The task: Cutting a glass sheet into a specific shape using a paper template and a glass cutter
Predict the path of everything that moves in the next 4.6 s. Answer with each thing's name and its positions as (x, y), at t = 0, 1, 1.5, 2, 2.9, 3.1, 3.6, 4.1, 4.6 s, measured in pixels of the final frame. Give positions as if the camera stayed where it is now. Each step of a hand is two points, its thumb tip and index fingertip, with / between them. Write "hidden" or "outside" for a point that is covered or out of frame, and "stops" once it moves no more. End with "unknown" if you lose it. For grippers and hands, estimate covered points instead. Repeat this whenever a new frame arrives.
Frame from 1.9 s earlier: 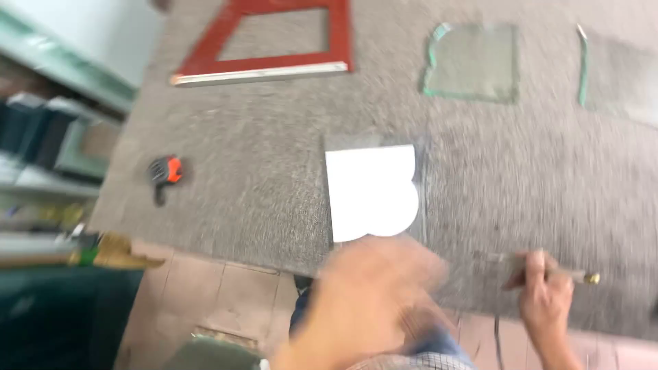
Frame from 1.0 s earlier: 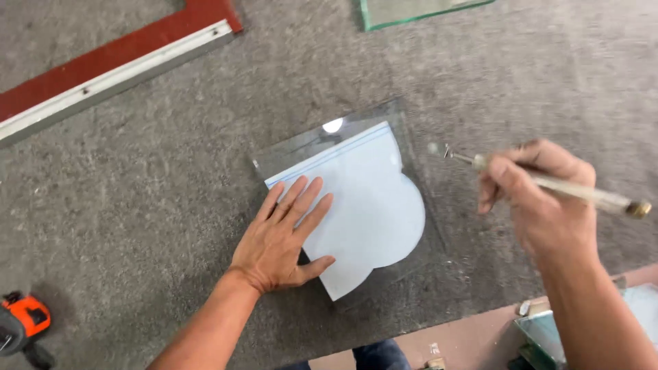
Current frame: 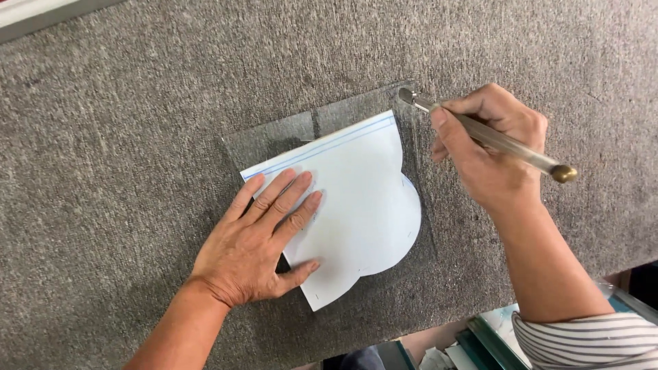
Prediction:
glass cutter with brass end: (488, 136) (472, 124) (472, 121) (464, 128) (463, 128) (459, 126) (460, 126) (461, 133) (468, 143)
right hand: (436, 110)/(442, 119) (424, 100)/(439, 113) (423, 91)/(434, 110) (422, 99)/(434, 113) (418, 99)/(437, 120) (417, 101)/(438, 121) (419, 102)/(437, 121) (421, 108)/(438, 125) (425, 117)/(443, 135)

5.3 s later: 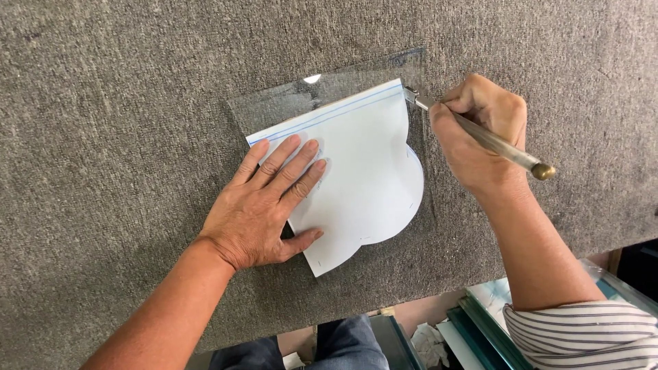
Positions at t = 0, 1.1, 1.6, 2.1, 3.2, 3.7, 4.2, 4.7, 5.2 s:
glass cutter with brass end: (478, 134) (477, 166) (469, 179) (465, 191) (482, 196) (490, 196) (498, 204) (498, 209) (496, 220)
right hand: (440, 106)/(456, 123) (444, 137)/(463, 156) (439, 146)/(457, 167) (442, 159)/(456, 181) (443, 164)/(466, 185) (448, 172)/(473, 187) (453, 179)/(479, 194) (459, 184)/(479, 197) (456, 191)/(484, 209)

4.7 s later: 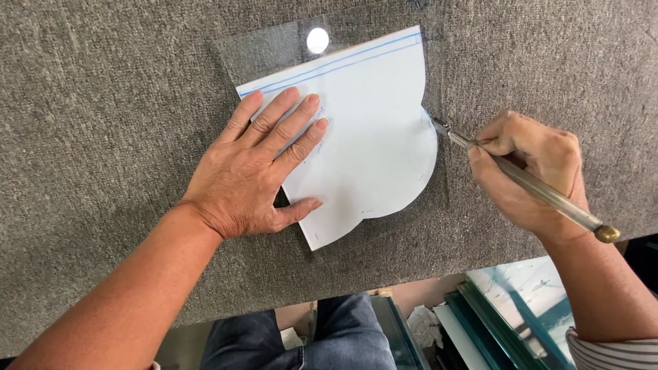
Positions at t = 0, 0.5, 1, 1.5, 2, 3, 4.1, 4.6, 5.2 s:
glass cutter with brass end: (522, 179) (520, 191) (514, 206) (503, 224) (486, 225) (467, 252) (440, 265) (425, 267) (408, 273)
white scalloped paper template: (347, 133) (348, 131) (347, 130) (347, 131) (354, 130) (350, 128) (346, 121) (345, 117) (345, 115)
left hand: (321, 200)/(326, 122) (321, 200)/(325, 120) (321, 200)/(325, 121) (320, 199)/(322, 119) (320, 197)/(322, 118) (318, 196)/(320, 117) (313, 192)/(314, 113) (309, 190)/(313, 111) (310, 188)/(311, 108)
right hand: (478, 150)/(501, 165) (474, 158)/(506, 178) (472, 171)/(501, 193) (471, 186)/(495, 210) (463, 189)/(488, 213) (450, 212)/(473, 240) (432, 221)/(434, 246) (420, 228)/(419, 254) (407, 233)/(402, 258)

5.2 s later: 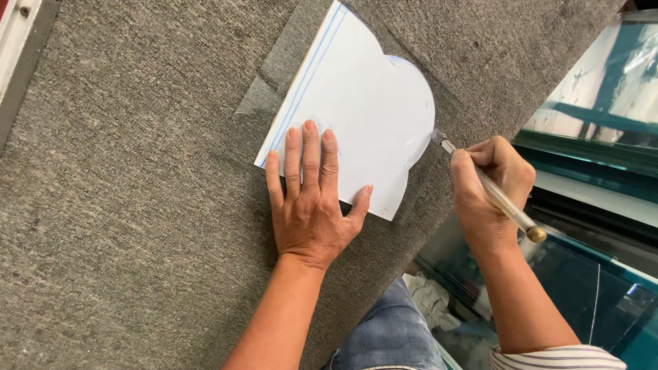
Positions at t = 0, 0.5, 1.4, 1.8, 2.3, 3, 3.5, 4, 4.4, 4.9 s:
glass cutter with brass end: (487, 185) (476, 193) (457, 213) (447, 222) (443, 226) (452, 236) (452, 247) (446, 257) (438, 269) (426, 280)
white scalloped paper template: (353, 115) (350, 115) (344, 113) (343, 112) (341, 112) (345, 114) (349, 123) stops
right hand: (463, 158)/(475, 179) (455, 166)/(465, 189) (436, 183)/(443, 205) (429, 190)/(439, 212) (424, 195)/(428, 212) (430, 201)/(435, 223) (429, 212)/(435, 232) (427, 222)/(436, 245) (420, 231)/(426, 254) (415, 242)/(421, 269)

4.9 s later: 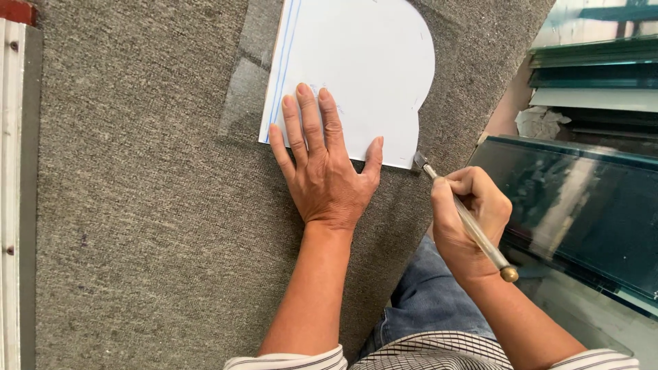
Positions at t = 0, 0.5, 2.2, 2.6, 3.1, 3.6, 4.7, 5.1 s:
glass cutter with brass end: (464, 216) (475, 230) hidden outside outside outside outside (572, 128)
white scalloped paper template: (349, 75) (356, 82) (318, 87) (330, 81) (344, 85) (327, 84) (324, 71) (324, 71)
clear glass sheet: (339, 72) (339, 72) (341, 76) (345, 68) (370, 72) (348, 76) outside outside
left hand: (381, 134)/(322, 91) (385, 131)/(324, 80) (342, 44)/(343, 66) (333, 140)/(318, 156) (342, 130)/(325, 164) (315, 135)/(315, 153) (496, 31)/(481, 66) outside
right hand: (444, 182)/(456, 206) (448, 184)/(470, 211) unknown

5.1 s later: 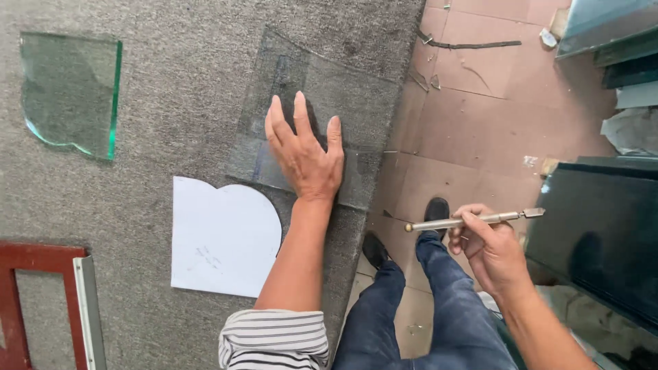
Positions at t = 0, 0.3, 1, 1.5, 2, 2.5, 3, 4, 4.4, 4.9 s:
glass cutter with brass end: (475, 220) (422, 189) (478, 195) (445, 221) (440, 221) (444, 213) (444, 207) (440, 195) stops
clear glass sheet: (317, 121) (323, 118) (348, 125) (352, 124) (348, 124) (351, 124) (351, 122) (356, 122) (353, 124) (342, 122)
left hand: (333, 121)/(298, 100) (335, 110)/(299, 87) (357, 116)/(326, 90) (360, 114)/(329, 89) (358, 114)/(326, 90) (359, 114)/(329, 90) (360, 113)/(330, 89) (364, 112)/(335, 86) (358, 115)/(327, 90) (356, 117)/(322, 92)
right hand: (464, 210)/(454, 213) (399, 178)/(394, 184) (479, 181)/(457, 192) (462, 215)/(439, 213) (459, 211)/(434, 213) (463, 207)/(438, 207) (464, 199)/(439, 200) (461, 191)/(438, 191) (460, 190)/(439, 188) (461, 191)/(443, 193)

